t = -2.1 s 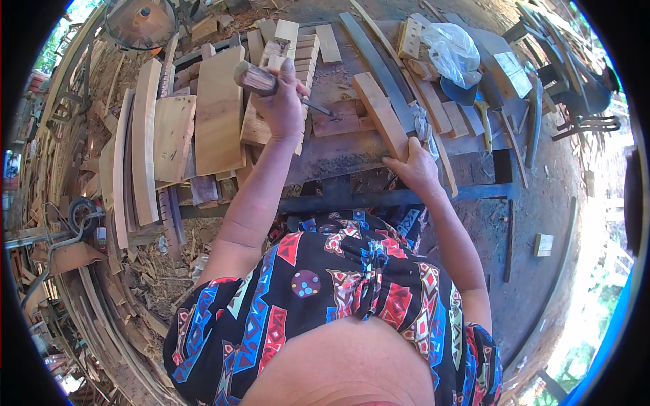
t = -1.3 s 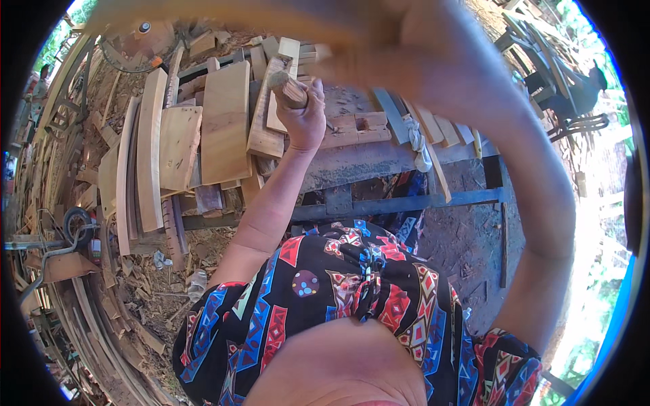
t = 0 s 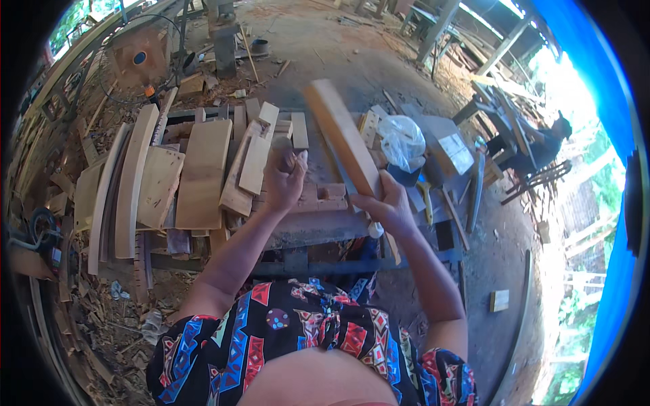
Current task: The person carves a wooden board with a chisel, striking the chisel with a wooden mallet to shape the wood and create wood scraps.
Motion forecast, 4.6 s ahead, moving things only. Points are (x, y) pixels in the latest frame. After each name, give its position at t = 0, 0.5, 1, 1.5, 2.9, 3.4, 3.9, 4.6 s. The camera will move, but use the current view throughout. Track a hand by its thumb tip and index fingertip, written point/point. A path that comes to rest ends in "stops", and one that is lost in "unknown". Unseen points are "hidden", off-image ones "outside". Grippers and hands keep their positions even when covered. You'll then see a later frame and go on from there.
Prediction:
wooden-handled chisel: (284, 162) (288, 161) (293, 164) (291, 167) (292, 170) (291, 176) (293, 172) (289, 167)
wooden block mallet: (344, 140) (358, 161) (354, 166) (330, 173) stops
left hand: (300, 156)/(295, 155) (305, 158)/(298, 161) (310, 162)/(303, 164) (309, 165)/(303, 170) (314, 174)/(306, 179) (316, 179)/(306, 182) (317, 176)/(307, 180) (314, 170)/(303, 171)
right hand: (355, 196)/(367, 186) (353, 184)/(358, 191) (348, 188)/(354, 197) (330, 203)/(350, 199) stops

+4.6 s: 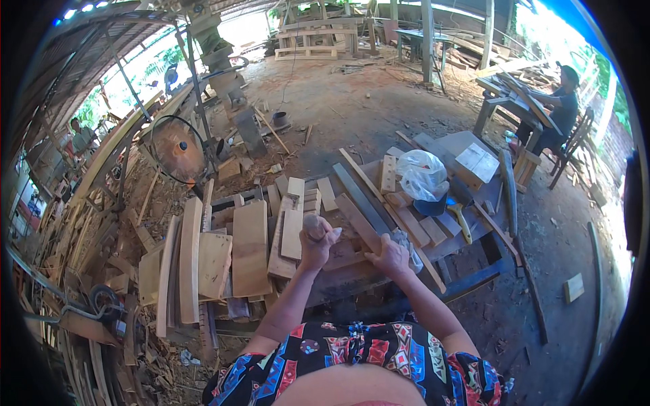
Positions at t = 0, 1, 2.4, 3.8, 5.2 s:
wooden-handled chisel: (316, 231) (314, 239) (335, 257) (318, 212) (337, 221)
wooden block mallet: (361, 226) (398, 130) (369, 248) (371, 245) (372, 251)
left hand: (338, 229)/(328, 232) (337, 239)/(327, 240) (354, 252)/(343, 254) (338, 213)/(332, 208) (352, 225)/(348, 217)
right hand: (367, 254)/(383, 244) (393, 147)/(394, 155) (377, 279)/(392, 265) stops

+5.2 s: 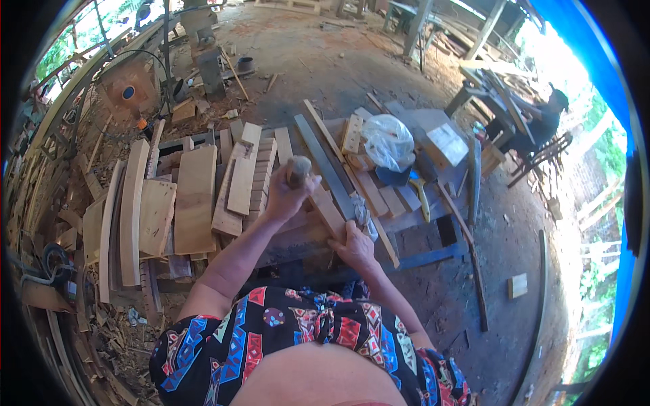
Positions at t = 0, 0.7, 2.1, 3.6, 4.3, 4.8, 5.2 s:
wooden-handled chisel: (298, 175) (319, 185) (267, 184) (293, 227) (287, 214) (287, 221) (291, 229)
wooden block mallet: (328, 212) (347, 181) (343, 197) (336, 202) (357, 138) (329, 209) (337, 209)
left hand: (314, 181)/(310, 172) (337, 192)/(333, 185) (286, 176)/(277, 176) (290, 243)/(286, 212) (291, 230)/(283, 209) (289, 233)/(286, 214) (291, 244)/(289, 220)
right hand: (332, 240)/(349, 229) (382, 223)/(397, 196) (341, 227)/(346, 225) (338, 224)/(338, 229) (349, 176)/(350, 174) (332, 241)/(338, 233) (337, 240)/(340, 235)

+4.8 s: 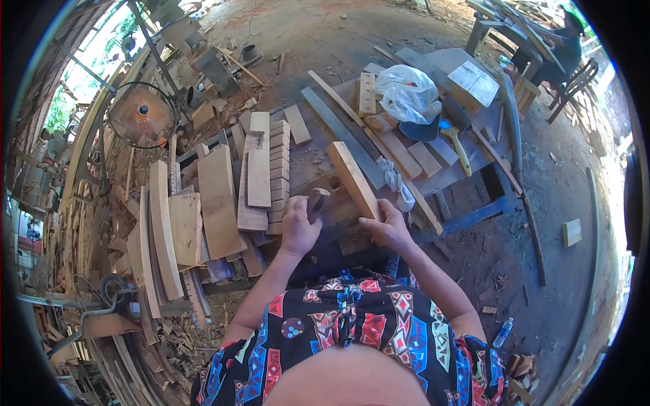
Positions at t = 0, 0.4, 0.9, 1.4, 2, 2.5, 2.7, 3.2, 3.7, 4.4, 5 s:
wooden block mallet: (354, 183) (363, 182) (364, 181) (365, 180) (365, 179) (367, 178) (368, 179) (367, 178) (367, 179) (364, 179) (366, 171)
left hand: (318, 217)/(311, 198) (322, 228)/(315, 203) (322, 227)/(314, 199) (320, 221)/(313, 198) (323, 224)/(316, 199) stops

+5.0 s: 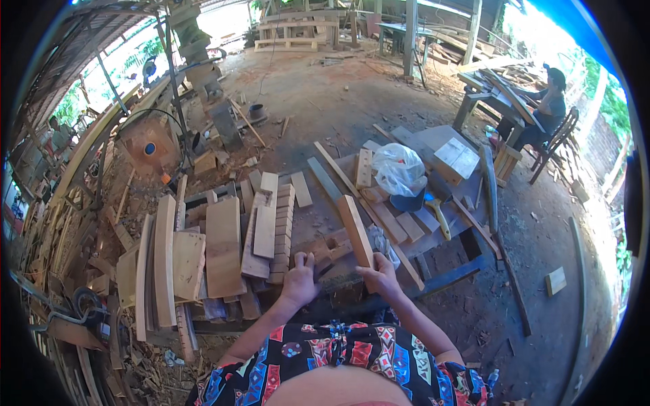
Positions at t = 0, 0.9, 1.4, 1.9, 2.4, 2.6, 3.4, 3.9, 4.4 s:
wooden-handled chisel: (318, 267) (316, 267) (285, 212) (301, 212) (308, 210) (308, 211) (324, 217) (330, 220) (323, 224)
wooden block mallet: (356, 233) (291, 199) (353, 246) (352, 252) (351, 246) (352, 248) (410, 156) (445, 165) (373, 128)
left hand: (317, 281)/(309, 254) (316, 283)/(310, 258) (304, 227)/(300, 205) (323, 212)/(318, 206) (326, 211)/(319, 214) (327, 212)/(320, 215) (339, 219)/(332, 214) (344, 221)/(338, 217) (337, 225)/(330, 224)
right hand: (358, 267)/(365, 263) (315, 237)/(322, 222) (359, 278)/(373, 268) (357, 285)/(372, 271) (358, 281)/(371, 270) (357, 283)/(372, 273) (397, 235)/(411, 208) (403, 252)/(417, 217) (379, 189)/(388, 175)

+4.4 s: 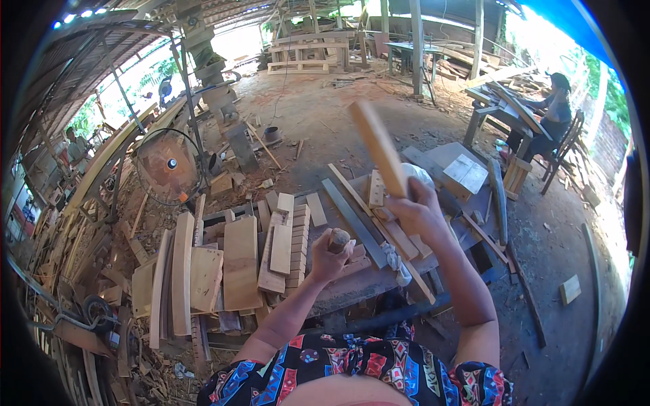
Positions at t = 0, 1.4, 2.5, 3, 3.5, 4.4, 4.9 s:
wooden-handled chisel: (337, 242) (328, 242) (331, 244) (286, 241) (296, 256) (303, 253) (303, 255)
wooden block mallet: (381, 150) (416, 188) (373, 260) (366, 268) (331, 192) (312, 236) (368, 237)
left hand: (350, 243)/(343, 242) (343, 245)/(336, 242) (345, 245)/(338, 245) (298, 228)/(292, 233) (312, 248)/(303, 250) (320, 247)/(314, 243) (322, 251)/(312, 254)
right hand: (388, 206)/(397, 194) (404, 257)/(415, 238) (381, 295)/(391, 291) (373, 299)/(390, 291) (346, 252)/(359, 227) (353, 267)/(358, 241) (377, 269)/(393, 255)

